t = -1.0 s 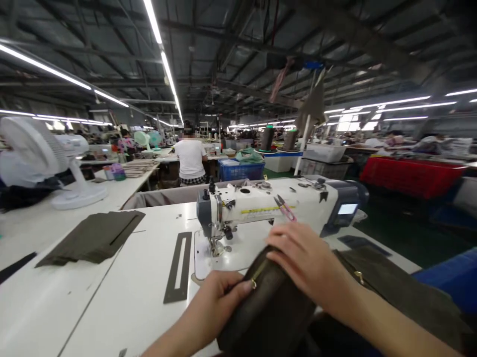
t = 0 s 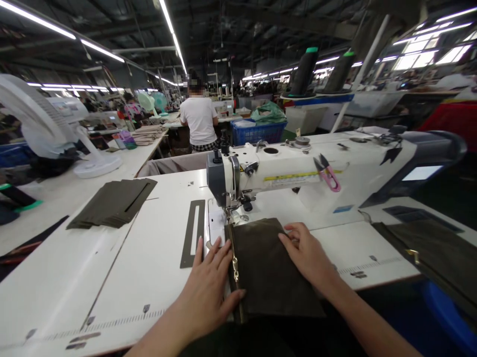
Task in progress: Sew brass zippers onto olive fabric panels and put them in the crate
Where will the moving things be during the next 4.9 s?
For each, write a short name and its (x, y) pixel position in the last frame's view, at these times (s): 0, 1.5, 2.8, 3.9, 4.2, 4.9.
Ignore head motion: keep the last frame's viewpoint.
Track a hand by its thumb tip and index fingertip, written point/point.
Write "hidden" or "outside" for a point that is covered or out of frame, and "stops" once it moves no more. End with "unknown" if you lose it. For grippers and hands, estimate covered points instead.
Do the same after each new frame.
olive fabric panel with brass zipper: (268, 270) (265, 258) (267, 263) (271, 273) (274, 271) (273, 261)
slotted olive strip: (193, 232) (193, 232) (206, 273) (240, 278) (240, 280) (229, 278)
left hand: (243, 289)/(239, 250) (244, 271)/(245, 256) (208, 334)/(212, 270) (227, 257)/(233, 255) (227, 254)/(236, 247) (225, 252)/(233, 247)
right hand: (282, 231)/(285, 227) (250, 242)/(243, 226) (236, 250)/(228, 235) (251, 261)/(238, 241) (250, 256)/(238, 239) (244, 243)/(236, 228)

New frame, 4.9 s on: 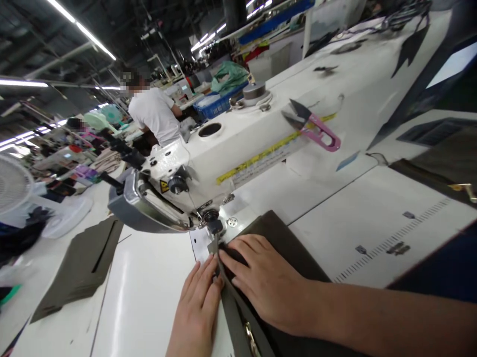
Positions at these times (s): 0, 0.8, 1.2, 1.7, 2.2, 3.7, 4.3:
olive fabric panel with brass zipper: (279, 283) (281, 285) (280, 296) (263, 264) (258, 257) (263, 247) (259, 254)
slotted olive strip: (237, 312) (240, 311) (241, 320) (233, 288) (230, 282) (234, 274) (223, 269)
left hand: (216, 293)/(225, 278) (218, 291)/(228, 275) (221, 297)/(229, 277) (214, 264)/(221, 250) (212, 261)/(220, 247) (214, 252)/(221, 243) (217, 285)/(227, 269)
right hand: (233, 276)/(218, 256) (241, 290)/(224, 259) (248, 290)/(220, 269) (241, 258)/(218, 243) (240, 256)/(217, 241) (232, 248)/(213, 236) (244, 322)/(230, 310)

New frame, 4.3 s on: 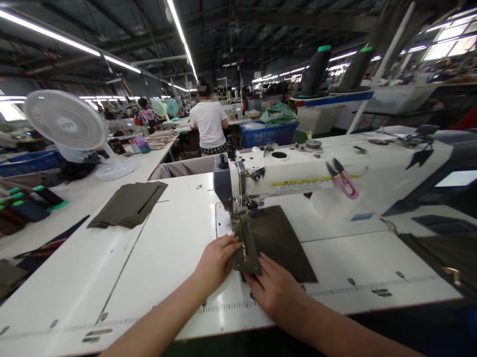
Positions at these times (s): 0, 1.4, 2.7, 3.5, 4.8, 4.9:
olive fabric panel with brass zipper: (274, 244) (269, 222) (265, 224) stops
slotted olive strip: (244, 243) (243, 225) (238, 228) (241, 226) stops
left hand: (235, 253)/(245, 246) (235, 233)/(241, 228) (223, 245)/(231, 226) (241, 245)/(240, 251) stops
right hand: (251, 279)/(240, 271) (247, 248)/(245, 252) (243, 229)/(239, 232) (244, 222)/(244, 227) unknown

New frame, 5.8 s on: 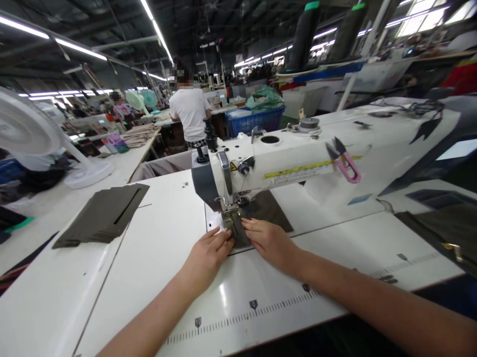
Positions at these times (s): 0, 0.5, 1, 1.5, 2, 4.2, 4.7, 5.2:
olive fabric panel with brass zipper: (262, 215) (259, 212) (257, 210) (259, 209) (258, 209) (277, 245) (272, 247) (272, 243)
slotted olive strip: (235, 224) (234, 222) (233, 220) (233, 221) (232, 221) (257, 215) (262, 219) (264, 216)
left hand: (229, 249)/(237, 244) (227, 237)/(234, 233) (228, 230)/(233, 226) (226, 228)/(230, 228) (224, 227)/(228, 230) (303, 296)/(304, 247) (226, 233)/(230, 228) (224, 224)/(227, 225)
right hand: (248, 237)/(236, 238) (245, 225)/(239, 232) (244, 218)/(244, 228) (244, 219)/(245, 227) (242, 219)/(241, 228) unknown

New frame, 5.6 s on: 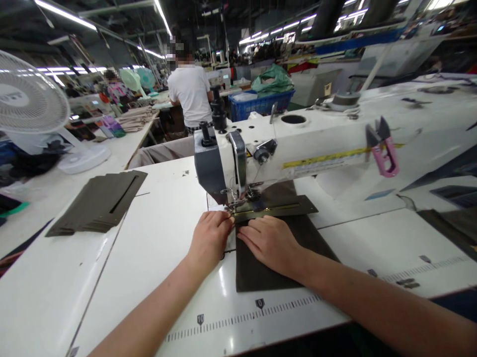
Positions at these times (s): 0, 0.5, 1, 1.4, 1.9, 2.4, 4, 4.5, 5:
olive fabric panel with brass zipper: (280, 241) (278, 243) (279, 238) (275, 237) (274, 235) (271, 247) (285, 223) (281, 256) (281, 254)
slotted olive strip: (273, 209) (276, 207) (273, 201) (269, 201) (262, 204) (265, 217) (279, 226) (248, 260) (250, 261)
left hand: (232, 225)/(236, 222) (234, 222)/(235, 221) (233, 218)/(232, 220) (231, 216)/(231, 219) (229, 217)/(230, 219) (229, 225)/(229, 223) (235, 219)/(235, 218) (231, 257)/(244, 248) (235, 258)/(247, 239)
right hand: (240, 232)/(239, 229) (244, 222)/(235, 214) (243, 217)/(235, 213) (244, 215)/(235, 213) (263, 214)/(265, 206) (261, 227)/(256, 211) unknown

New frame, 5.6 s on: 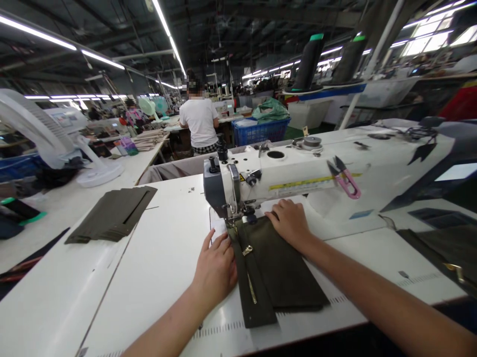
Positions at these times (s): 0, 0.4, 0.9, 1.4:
olive fabric panel with brass zipper: (277, 266) (274, 264) (277, 264) (271, 253)
slotted olive strip: (250, 271) (248, 272) (249, 271) (245, 259)
left hand: (233, 263)/(241, 252) (230, 260)/(240, 244) (232, 258)/(241, 244) (229, 253)/(239, 246)
right hand: (269, 211)/(272, 214) (243, 246)/(236, 232) (246, 244)/(238, 231) (243, 242)/(236, 230)

